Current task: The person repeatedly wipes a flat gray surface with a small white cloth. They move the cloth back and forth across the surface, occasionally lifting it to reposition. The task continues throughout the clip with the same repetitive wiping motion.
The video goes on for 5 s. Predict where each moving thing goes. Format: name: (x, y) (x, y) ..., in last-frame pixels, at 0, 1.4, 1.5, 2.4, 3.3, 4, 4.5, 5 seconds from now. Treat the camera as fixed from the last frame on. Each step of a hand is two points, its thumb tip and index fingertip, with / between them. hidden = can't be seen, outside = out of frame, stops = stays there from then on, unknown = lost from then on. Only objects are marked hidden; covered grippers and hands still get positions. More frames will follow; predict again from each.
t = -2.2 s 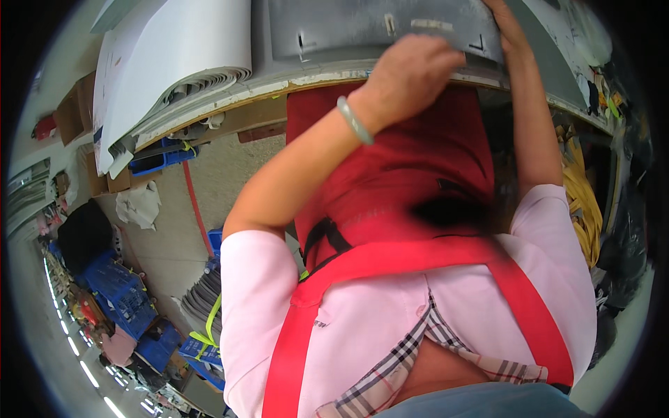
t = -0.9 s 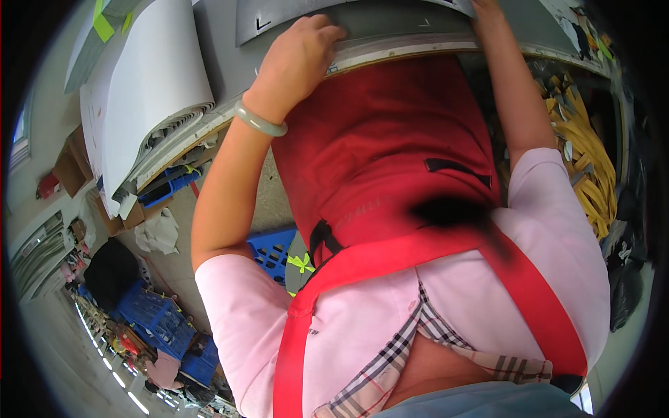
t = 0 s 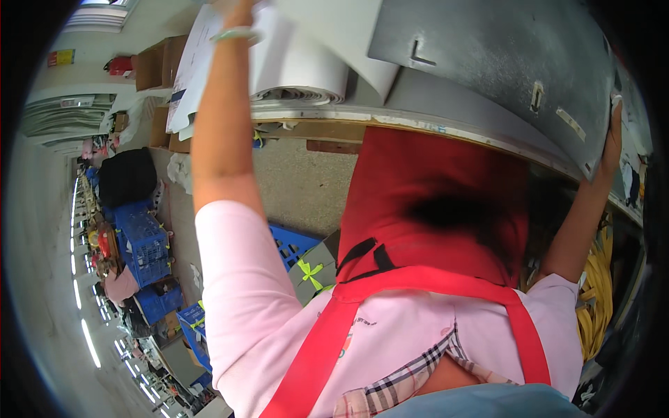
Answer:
gray stencil template with L-shaped slots: (507, 52) (464, 96) (462, 98) (466, 92) (487, 95) stops
small white chalk piece: (616, 98) hidden hidden hidden hidden (535, 127) (535, 102) (515, 41)
gray fabric sheet with white backing: (334, 31) (300, 46) stops
left hand: outside (403, 110)/(399, 94) (402, 111)/(397, 96) (399, 109)/(393, 101) (478, 83)/(475, 77) (478, 80)/(480, 68) (479, 83)/(479, 68) (477, 86)/(482, 71)
right hand: (614, 101)/(594, 84) (536, 69)/(539, 78) (535, 69)/(539, 79) (531, 72)/(534, 79) (535, 101)/(534, 108) (535, 127)/(538, 130) (534, 101)/(534, 105) (515, 40)/(519, 43)

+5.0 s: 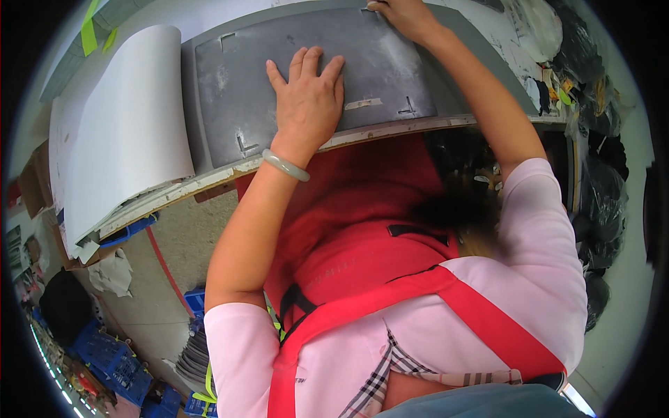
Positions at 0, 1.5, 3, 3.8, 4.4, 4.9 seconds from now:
gray stencil template with L-shaped slots: (308, 75) (308, 75) (308, 75) (308, 75) (410, 56) (323, 61)
small white chalk piece: (371, 5) hidden (265, 120) (411, 23) hidden hidden
left hand: (337, 78)/(339, 57) (345, 75)/(341, 56) (357, 71)/(347, 46) (341, 71)/(335, 59) (322, 126)/(324, 113) (294, 130)/(307, 110)
right hand: (371, 4)/(375, 7) (230, 32)/(234, 26) (272, 109)/(271, 88) (408, 21)/(411, 28) (431, 12)/(411, 3) (429, 19)/(410, 8)

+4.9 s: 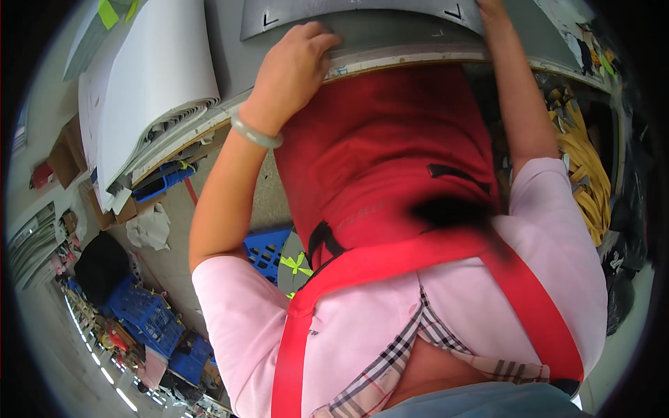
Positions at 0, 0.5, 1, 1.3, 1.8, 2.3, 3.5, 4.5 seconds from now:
gray stencil template with L-shaped slots: (355, 5) outside outside outside outside outside (355, 14) (344, 29)
gray fabric sheet with white backing: (387, 31) (327, 28) (333, 38) (186, 15) (205, 9) (164, 58) stops
left hand: (321, 56)/(334, 38) (446, 33)/(450, 25) outside (79, 44)/(82, 39) (103, 178)/(103, 174) outside (301, 54)/(289, 37) (296, 70)/(286, 64)

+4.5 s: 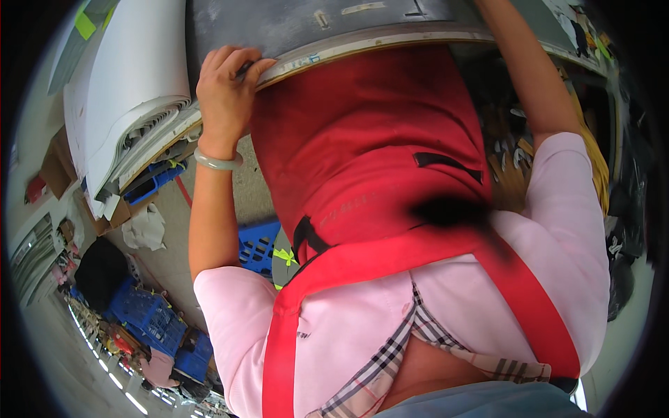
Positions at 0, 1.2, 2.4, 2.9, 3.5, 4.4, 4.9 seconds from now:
gray stencil template with L-shaped slots: (314, 15) (298, 7) (313, 0) stops
small white chalk piece: hidden hidden (407, 13) (425, 1) outside outside outside
left hand: (266, 62)/(256, 56) (265, 63)/(252, 58) outside outside outside outside outside
right hand: outside outside (412, 13)/(418, 8) (425, 3)/(429, 2) outside outside outside

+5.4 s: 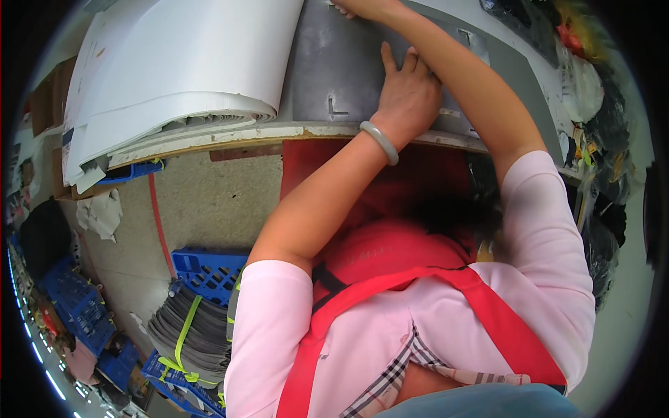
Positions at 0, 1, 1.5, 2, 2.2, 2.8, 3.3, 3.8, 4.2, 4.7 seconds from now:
gray stencil template with L-shaped slots: (371, 57) (371, 57) (371, 57) (397, 43) (399, 28) (421, 22) (427, 44) (516, 42) (445, 36) (440, 40)
small white chalk piece: (337, 6) (341, 92) (374, 58) (487, 46) (488, 40) (494, 50) (537, 62) (595, 91) (547, 58) (537, 66)
gray fabric sheet with white backing: (517, 78) (517, 78) (517, 78) (517, 78) (517, 78) (517, 78) (354, 77) (254, 22) (186, 47) (191, 48)
left hand: (437, 85)/(435, 68) (442, 86)/(439, 59) (438, 78)/(438, 55) (435, 76)/(434, 64) (470, 127)/(473, 115) (429, 118)/(428, 112) (482, 119)/(490, 111) outside (84, 110)/(90, 110) (105, 101)/(101, 102)
right hand: outside (356, 90)/(364, 66) (382, 64)/(385, 49) (485, 47)/(478, 45) (491, 42)/(484, 37) (496, 50)/(485, 45) (535, 56)/(528, 50) (594, 95)/(580, 77) (546, 61)/(531, 51) (538, 70)/(524, 58)

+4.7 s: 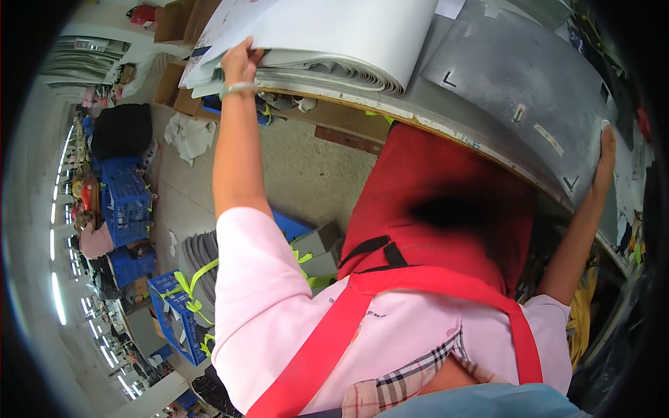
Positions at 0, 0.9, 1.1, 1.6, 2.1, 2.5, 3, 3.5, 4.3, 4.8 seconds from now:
gray stencil template with L-shaped slots: (533, 89) (496, 112) (496, 114) (493, 117) (505, 114) (508, 113) (526, 127) stops
small white chalk piece: (605, 125) hidden hidden hidden hidden hidden hidden (549, 162) (552, 155) (550, 83)
gray fabric sheet with white backing: (334, 29) (365, 28) stops
left hand: (249, 37)/(245, 37) (456, 115)/(451, 92) (450, 120)/(448, 101) (448, 120)/(447, 109) (444, 119)/(445, 111) (445, 119)/(447, 110) (520, 114)/(512, 111) (514, 109)/(518, 99) (515, 111)/(517, 99) (509, 112)/(516, 99)
right hand: (605, 128)/(596, 117) (557, 99)/(558, 105) (558, 103)/(558, 110) (557, 103)/(560, 112) (554, 101)/(555, 109) (554, 102)/(556, 110) (562, 110)/(562, 113) (550, 163)/(551, 163) (551, 154)/(550, 156) (549, 80)/(551, 84)

